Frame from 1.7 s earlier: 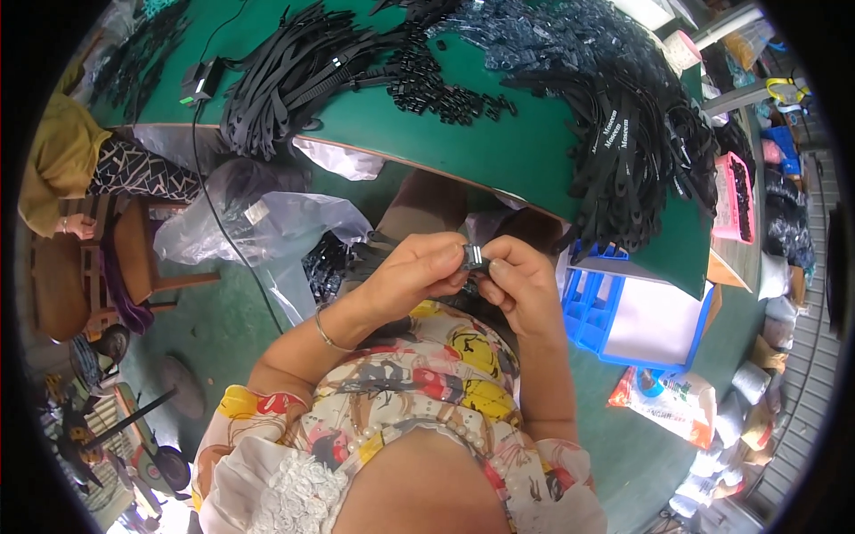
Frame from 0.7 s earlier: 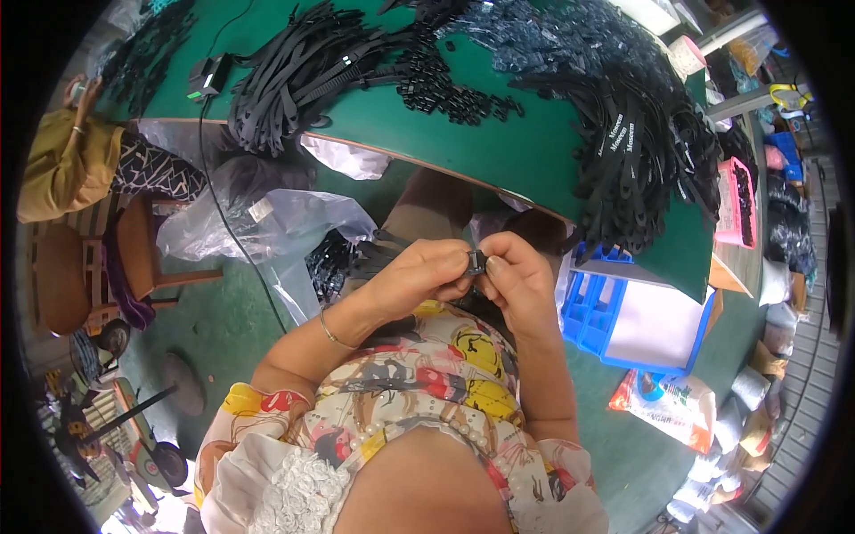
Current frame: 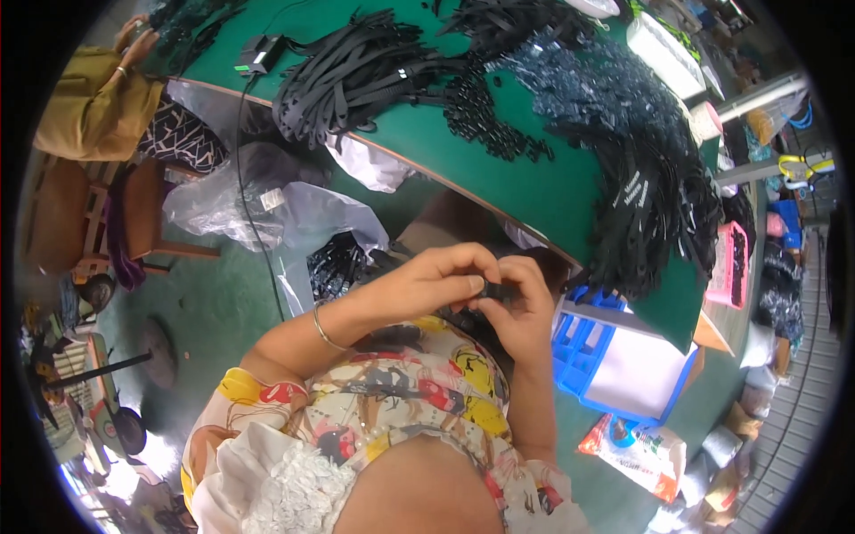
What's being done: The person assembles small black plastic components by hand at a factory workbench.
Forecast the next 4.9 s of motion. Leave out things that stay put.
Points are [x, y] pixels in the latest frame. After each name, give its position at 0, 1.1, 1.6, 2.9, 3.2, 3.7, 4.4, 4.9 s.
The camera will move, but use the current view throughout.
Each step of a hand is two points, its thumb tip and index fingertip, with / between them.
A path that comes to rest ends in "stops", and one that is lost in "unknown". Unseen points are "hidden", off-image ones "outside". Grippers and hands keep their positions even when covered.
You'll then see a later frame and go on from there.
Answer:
black strap assembly with buckle: [492, 290] [495, 296] [515, 301] [528, 353] [523, 332] [515, 309] [522, 296] [530, 303]
left hand: [482, 283]/[495, 281] [475, 286]/[484, 284] [490, 286]/[489, 284] [504, 333]/[492, 340] [489, 303]/[487, 314] [490, 289]/[485, 304] [491, 286]/[491, 305] [447, 283]/[457, 271]
right hand: [476, 300]/[494, 273] [482, 306]/[496, 282] [488, 304]/[501, 283] [508, 322]/[504, 340] [517, 312]/[511, 331] [513, 302]/[509, 315] [500, 305]/[509, 285] [557, 330]/[571, 315]

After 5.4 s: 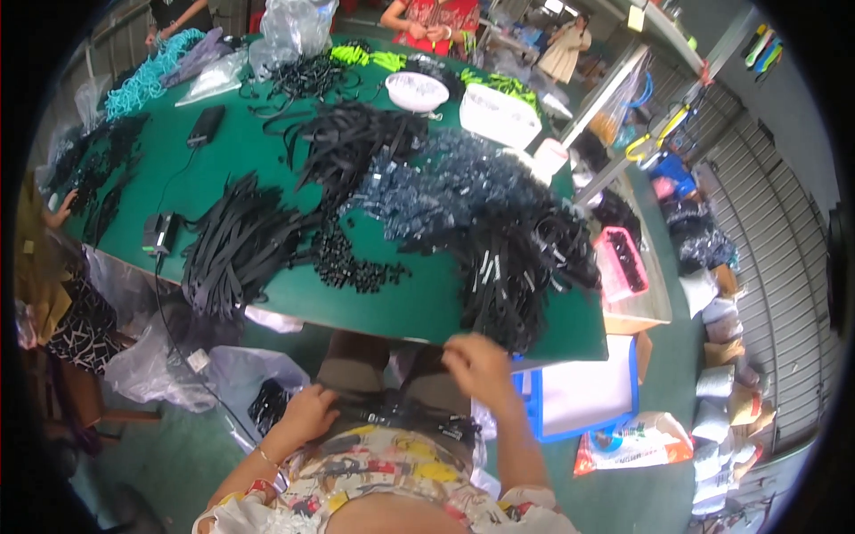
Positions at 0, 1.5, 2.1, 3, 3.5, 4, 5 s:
black rubber strap with white logo: hidden [521, 240] [478, 303] [475, 351] [486, 358] [480, 338] [476, 364]
plain black rubber strap: hidden [244, 235] [244, 214] [369, 279] [380, 256] [414, 340] [407, 375]
translucent blue-grey plastic buckle: hidden hidden hidden hidden [393, 218] [426, 323] [426, 352]
left hand: [336, 417]/[334, 403] [266, 253]/[259, 249] [242, 179]/[246, 187] [396, 267]/[392, 256] [399, 238]/[391, 230] [432, 332]/[433, 340] [411, 336]/[417, 352]
right hand: [449, 357]/[453, 348] [523, 212]/[515, 199] [474, 278]/[443, 287] [468, 328]/[443, 324] [462, 343]/[448, 341] [463, 313]/[449, 300] [451, 353]/[433, 343]

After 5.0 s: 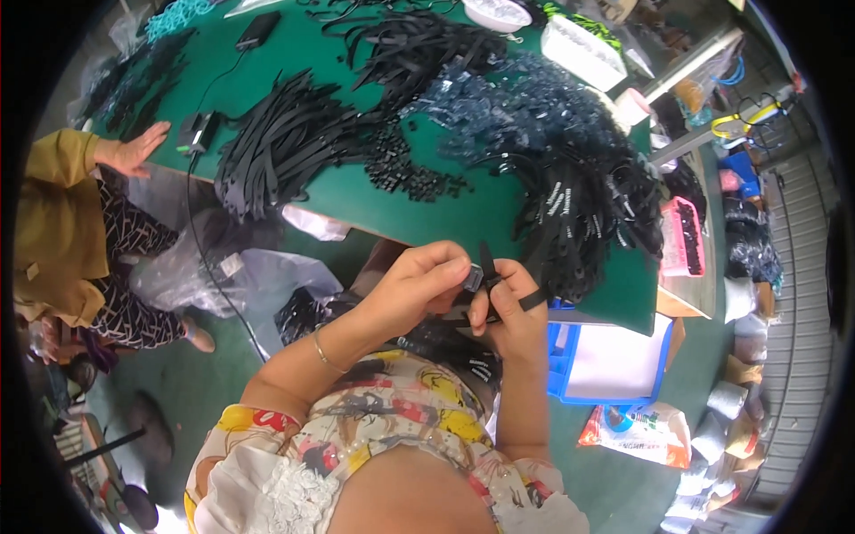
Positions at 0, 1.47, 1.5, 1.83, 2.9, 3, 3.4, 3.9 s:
black rubber strap with white logo: [526, 302] [504, 305] [506, 304] [498, 317] [515, 318] [490, 311] [494, 327] [472, 332]
translucent blue-grey plastic buckle: [473, 278] [449, 294] [449, 294] [446, 296] [437, 294] [442, 301] [441, 323] [439, 326]
left hand: [459, 256]/[463, 276] [445, 286]/[443, 280] [445, 288]/[445, 283] [442, 295]/[443, 295] [439, 295]/[431, 283] [443, 311]/[439, 293] [444, 329]/[443, 336] [430, 321]/[431, 340]
right hand: [501, 284]/[481, 269] [477, 294]/[469, 295] [475, 291]/[467, 290] [447, 312]/[455, 293] [492, 285]/[483, 284] [453, 305]/[449, 316] [454, 325]/[453, 344] [485, 331]/[477, 356]

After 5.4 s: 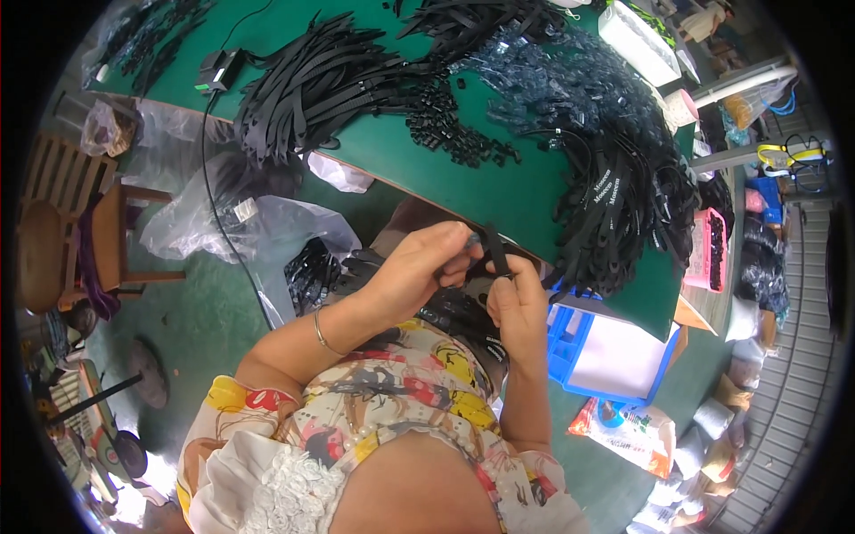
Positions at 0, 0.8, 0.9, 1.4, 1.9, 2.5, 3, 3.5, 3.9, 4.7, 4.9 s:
black rubber strap with white logo: [478, 287] [464, 295] [463, 298] [459, 308] [455, 295] [447, 298] [449, 301] [459, 300] [460, 314] [446, 294] [445, 275]
plain black rubber strap: [496, 251] [485, 279] [484, 282] [492, 295] [483, 272] [476, 285] [473, 288] [488, 286] [480, 302] [491, 285] [524, 288]
translucent blue-grey plastic buckle: [473, 240] [473, 274] [474, 278] [474, 288] [468, 279] [462, 287] [462, 290] [469, 288] [466, 288] [461, 288] [480, 277]
left hand: [453, 226]/[474, 243] [461, 262]/[470, 281] [464, 265]/[464, 282] [462, 293]/[459, 285] [467, 275]/[464, 279] [460, 277]/[458, 281] [459, 281]/[463, 293] [472, 289]/[470, 288] [475, 314]/[459, 306] [475, 260]/[474, 294] [463, 277]/[468, 281]
right hand: [497, 280]/[493, 261] [486, 278]/[470, 294] [488, 280]/[470, 293] [511, 292]/[499, 303] [467, 293]/[481, 271] [466, 295]/[476, 273] [463, 301]/[478, 273] [472, 294]/[492, 267] [479, 299]/[481, 314] [486, 283]/[506, 266] [512, 297]/[527, 284]

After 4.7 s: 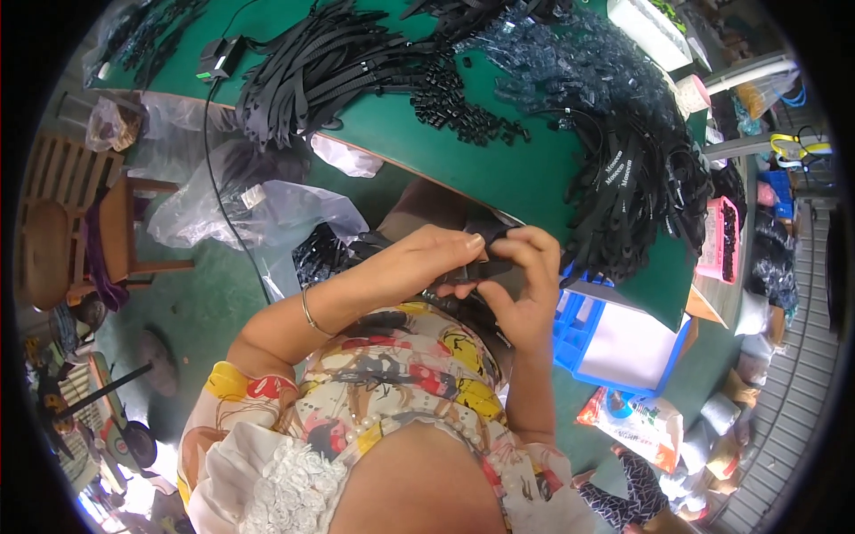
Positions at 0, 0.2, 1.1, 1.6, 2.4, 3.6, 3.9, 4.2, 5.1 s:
black rubber strap with white logo: [448, 278] [448, 258] [470, 332] [470, 332] [470, 332] hidden hidden hidden hidden
plain black rubber strap: [494, 268] [529, 272] [359, 287] [359, 287] hidden hidden hidden hidden hidden
translucent blue-grey plastic buckle: [466, 272] [485, 261] [440, 293] [440, 293] [440, 293] hidden hidden hidden hidden
black rubber strap with white logo: hidden hidden [580, 135] [604, 141] [581, 200] [557, 287] [543, 294] [537, 295] [538, 284]
plain black rubber strap: hidden hidden hidden [315, 54] [511, 245] [505, 280] [490, 288] [488, 298] hidden
translucent blue-grey plastic buckle: hidden hidden hidden hidden hidden [538, 237] [519, 238] [516, 244] [500, 261]
left hand: [479, 243]/[478, 278] [467, 261]/[473, 265] [368, 142]/[365, 126] [333, 44]/[327, 41] [542, 235]/[537, 225] [526, 213]/[532, 243] [507, 212]/[515, 242] [507, 219]/[517, 250] [502, 250]/[507, 252]
right hand: [491, 267]/[512, 250] [518, 282]/[534, 269] [574, 122]/[571, 109] [611, 125]/[606, 111] [594, 196]/[582, 177] [530, 263]/[542, 245] [513, 270]/[528, 250] [511, 268]/[526, 250] [507, 265]/[506, 254]

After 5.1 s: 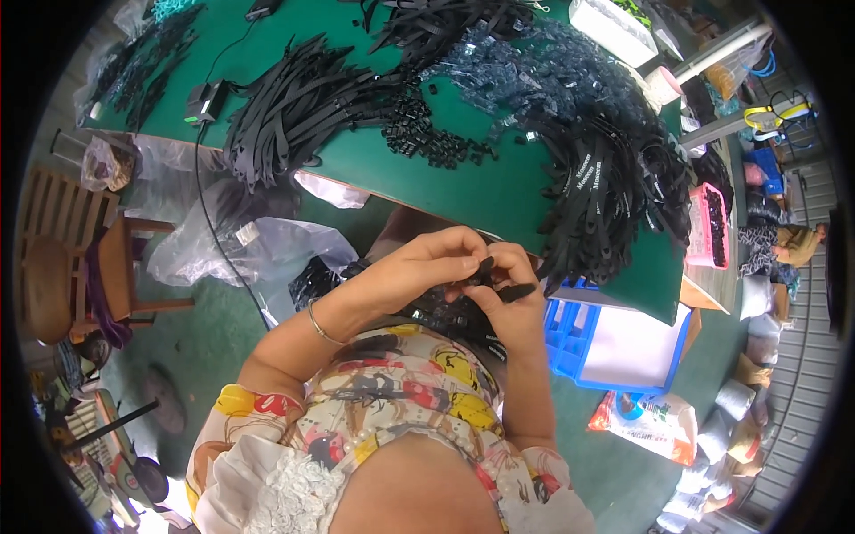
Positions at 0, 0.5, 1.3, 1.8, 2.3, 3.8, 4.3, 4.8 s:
black rubber strap with white logo: [516, 291] [507, 302] [494, 292] [494, 290] [476, 300] [493, 295] stops
translucent blue-grey plastic buckle: [477, 272] [470, 283] [461, 282] [451, 276] [456, 285] [433, 265] [438, 246] [442, 242]
left hand: [476, 261]/[482, 263] [472, 283]/[464, 284] [453, 274]/[456, 275] [469, 291]/[460, 279] [467, 301]/[456, 286] [443, 269]/[449, 271] [434, 251]/[441, 251] [448, 250]/[451, 245]
right hand: [485, 275]/[484, 266] [462, 297]/[480, 272] [460, 298]/[474, 267] [483, 280]/[488, 291] [472, 286]/[474, 301] [463, 289]/[477, 267] [468, 282]/[489, 261] [462, 280]/[482, 263]

